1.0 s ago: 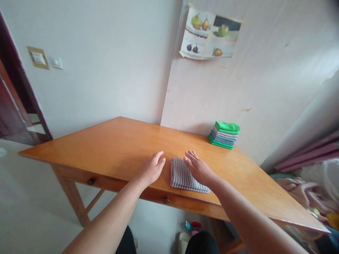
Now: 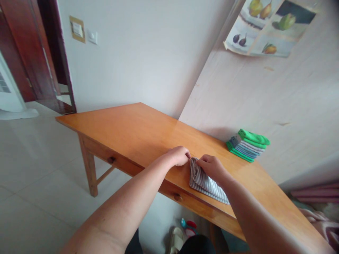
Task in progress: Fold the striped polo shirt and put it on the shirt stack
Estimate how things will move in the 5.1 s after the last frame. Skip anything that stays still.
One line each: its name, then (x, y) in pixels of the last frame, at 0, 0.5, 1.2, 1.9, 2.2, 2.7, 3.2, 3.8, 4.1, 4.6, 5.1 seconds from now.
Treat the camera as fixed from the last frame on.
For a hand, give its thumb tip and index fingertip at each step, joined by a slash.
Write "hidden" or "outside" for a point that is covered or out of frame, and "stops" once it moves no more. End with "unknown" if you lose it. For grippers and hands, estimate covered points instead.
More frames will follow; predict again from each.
left hand: (188, 161)/(190, 160) (194, 163)/(192, 164) (195, 161)/(193, 163) (193, 160)/(191, 163) (189, 157)/(191, 155) (191, 163)/(195, 160) (189, 166)/(196, 161) (192, 164)/(196, 161) stops
right hand: (197, 161)/(200, 167) (199, 161)/(201, 166) (201, 159)/(199, 163) (193, 170)/(193, 157) (196, 169)/(196, 156) (202, 168)/(198, 158) (205, 167)/(199, 159) (202, 171)/(197, 159) (200, 176)/(195, 161) (202, 186)/(201, 162) (206, 190)/(202, 181)

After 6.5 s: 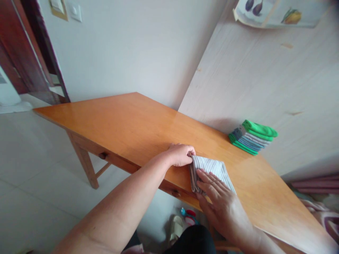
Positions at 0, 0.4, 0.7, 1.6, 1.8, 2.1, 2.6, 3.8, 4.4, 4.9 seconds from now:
striped polo shirt: (212, 176) (209, 176) (212, 177) (212, 175) (212, 176) (212, 176) (203, 173) stops
left hand: (191, 160)/(194, 158) (193, 160)/(194, 158) (193, 160)/(194, 156) (192, 156)/(192, 155) (192, 156)/(191, 154) (191, 156)/(190, 154) (189, 151)/(188, 150) (208, 173)/(201, 155) stops
right hand: (203, 196)/(196, 186) (209, 167)/(203, 160) (197, 165)/(194, 154) (191, 171)/(193, 153) (190, 171)/(193, 154) (189, 170)/(193, 153) (209, 161)/(207, 150) (208, 170)/(209, 158) (208, 166)/(209, 154) (211, 165)/(210, 154)

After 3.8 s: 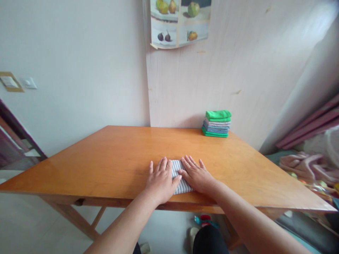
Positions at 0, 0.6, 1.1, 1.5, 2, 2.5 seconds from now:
striped polo shirt: (179, 176) (179, 176) (179, 176) (180, 176) (184, 187) (196, 201)
left hand: (179, 176)/(171, 162) (178, 177)/(171, 163) (178, 176)/(171, 162) (179, 166)/(172, 156) (183, 181)/(177, 170) (190, 189)/(185, 178)
right hand: (180, 173)/(182, 160) (179, 169)/(180, 157) (180, 167)/(181, 157) (209, 185)/(201, 192) (192, 205)/(182, 211) (193, 215)/(193, 213)

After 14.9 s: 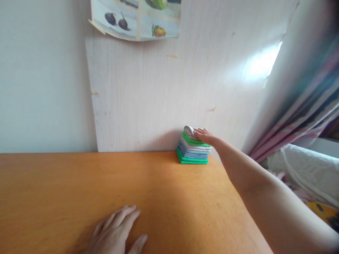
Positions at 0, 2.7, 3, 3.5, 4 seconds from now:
right hand: (196, 137)/(191, 133) (210, 153)/(206, 158) (200, 200)/(206, 216) (198, 232)/(206, 248) (197, 227)/(203, 241)

